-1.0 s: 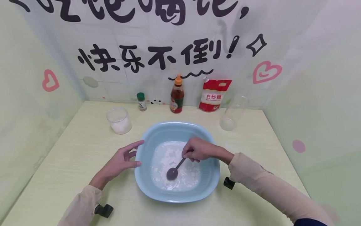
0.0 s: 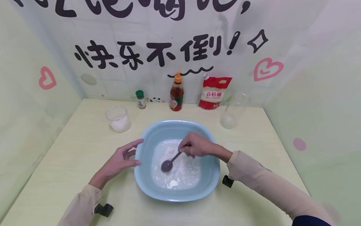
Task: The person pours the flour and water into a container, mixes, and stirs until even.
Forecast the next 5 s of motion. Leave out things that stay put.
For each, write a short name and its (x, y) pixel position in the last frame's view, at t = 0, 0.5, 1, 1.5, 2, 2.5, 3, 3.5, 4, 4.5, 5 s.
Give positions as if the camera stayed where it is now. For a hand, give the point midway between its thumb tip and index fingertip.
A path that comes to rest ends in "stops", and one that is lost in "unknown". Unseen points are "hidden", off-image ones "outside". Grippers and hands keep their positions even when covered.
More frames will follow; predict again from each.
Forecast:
dark brown spoon: (173, 160) (191, 152) (176, 154) (193, 143) (184, 157) (186, 147) (181, 151) (181, 160) (188, 139) (174, 148) (178, 164)
right hand: (181, 153) (196, 147) (184, 149) (198, 139) (190, 148) (189, 141) (186, 146) (188, 155) (195, 138) (180, 147) (186, 159)

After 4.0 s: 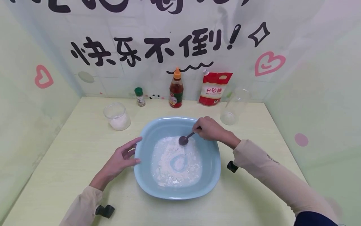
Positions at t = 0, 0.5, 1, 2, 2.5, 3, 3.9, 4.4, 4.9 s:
dark brown spoon: (188, 137) (174, 146) (178, 163) (170, 149) (181, 165) (178, 158) (183, 159) (176, 151) (183, 144)
right hand: (195, 136) (180, 145) (186, 157) (177, 146) (188, 157) (188, 150) (191, 150) (187, 145) (193, 141)

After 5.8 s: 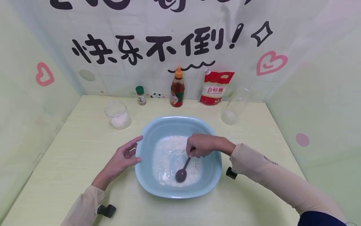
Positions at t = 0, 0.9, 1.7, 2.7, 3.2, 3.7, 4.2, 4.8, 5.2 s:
dark brown spoon: (185, 168) (193, 155) (199, 144) (188, 135) (180, 165) (177, 143) (189, 161) (169, 136) (171, 164)
right hand: (192, 156) (199, 146) (202, 138) (193, 133) (185, 153) (183, 138) (193, 150) (177, 134) (180, 157)

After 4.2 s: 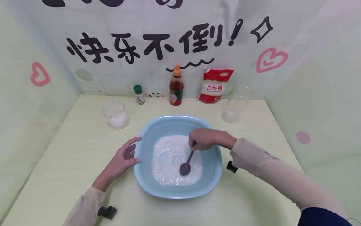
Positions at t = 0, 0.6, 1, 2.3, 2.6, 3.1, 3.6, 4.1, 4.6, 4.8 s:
dark brown spoon: (188, 161) (168, 136) (171, 165) (165, 169) (186, 161) (169, 148) (187, 166) (182, 159) (189, 152) (182, 152)
right hand: (193, 151) (176, 134) (179, 158) (175, 160) (192, 152) (178, 145) (194, 158) (189, 153) (196, 147) (190, 148)

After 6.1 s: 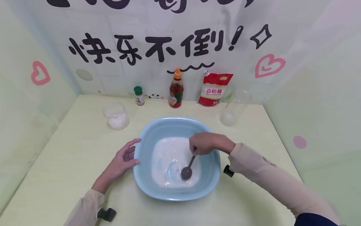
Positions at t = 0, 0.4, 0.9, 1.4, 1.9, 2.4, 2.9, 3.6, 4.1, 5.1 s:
dark brown spoon: (190, 166) (190, 143) (174, 162) (190, 144) (171, 169) (192, 146) (170, 159) (187, 141) (166, 165) (162, 153)
right hand: (195, 155) (195, 137) (183, 156) (197, 140) (179, 160) (198, 141) (178, 153) (194, 137) (175, 157) (170, 147)

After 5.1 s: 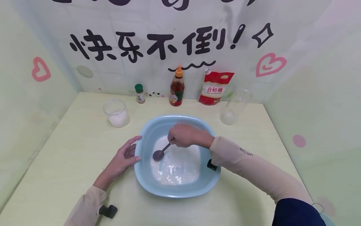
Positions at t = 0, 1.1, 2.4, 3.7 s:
dark brown spoon: (163, 151) (169, 155) (177, 165) (176, 165)
right hand: (171, 145) (177, 149) (184, 154) (182, 154)

